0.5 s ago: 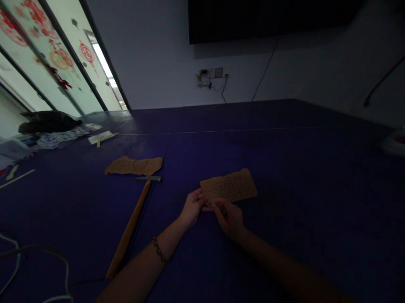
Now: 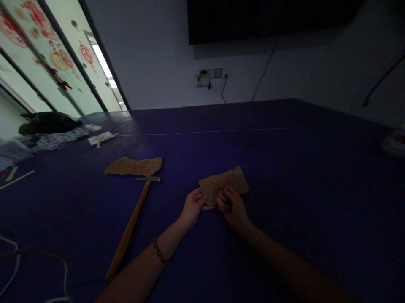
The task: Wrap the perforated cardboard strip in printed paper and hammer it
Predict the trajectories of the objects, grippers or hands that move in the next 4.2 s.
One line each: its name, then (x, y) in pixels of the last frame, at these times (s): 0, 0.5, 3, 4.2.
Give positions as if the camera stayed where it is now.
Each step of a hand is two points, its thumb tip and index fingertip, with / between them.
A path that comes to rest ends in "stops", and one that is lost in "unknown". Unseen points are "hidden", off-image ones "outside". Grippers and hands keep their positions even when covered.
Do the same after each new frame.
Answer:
perforated brown cardboard strip: (223, 184) (220, 182) hidden (139, 167)
right hand: (223, 190)/(227, 196) (226, 186)/(223, 194) (223, 185)/(221, 195) (224, 187)/(213, 190)

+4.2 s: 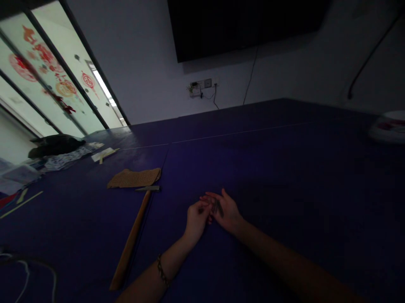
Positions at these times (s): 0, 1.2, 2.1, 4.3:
bunch of metal nails: (218, 207) (216, 213) (213, 216) hidden
left hand: (211, 205)/(211, 211) (219, 215)/(216, 217) (213, 216)/(212, 221) unknown
right hand: (221, 190)/(209, 193) (217, 193)/(205, 196) (214, 195)/(205, 196) (212, 194)/(204, 200)

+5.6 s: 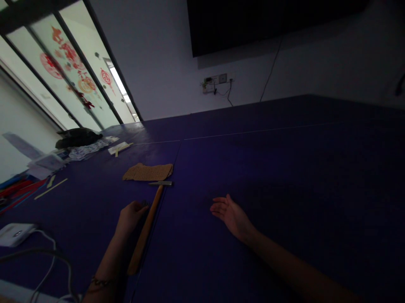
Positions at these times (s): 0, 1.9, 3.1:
wooden-handled hammer: (149, 222) (149, 222) (159, 210)
left hand: (147, 208)/(142, 212) (145, 206)/(141, 210) (157, 230)/(162, 214)
right hand: (225, 193)/(216, 201) (226, 194)/(216, 201) (221, 201)/(214, 206)

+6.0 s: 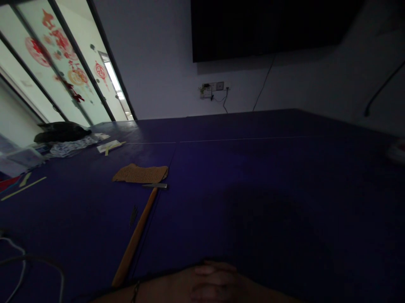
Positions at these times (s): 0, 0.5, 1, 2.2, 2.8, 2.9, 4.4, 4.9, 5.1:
left hand: (224, 301)/(238, 290) outside/(231, 272) (215, 257)/(215, 231) (217, 256)/(223, 245) (217, 256)/(222, 244) (217, 257)/(223, 244) (218, 258)/(223, 245) stops
right hand: (216, 287)/outside (221, 302)/(204, 280) (216, 264)/(208, 243) (213, 265)/(207, 249) (212, 267)/(206, 249) (212, 267)/(206, 248) (212, 258)/(206, 250) stops

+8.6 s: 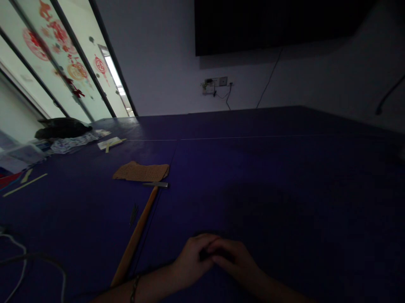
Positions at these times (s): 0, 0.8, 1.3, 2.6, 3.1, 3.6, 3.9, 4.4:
right hand: (213, 259)/(208, 255) (213, 259)/(208, 255) (213, 259)/(208, 255) (211, 268)/(207, 255) (213, 276)/(207, 255) (214, 273)/(207, 256) stops

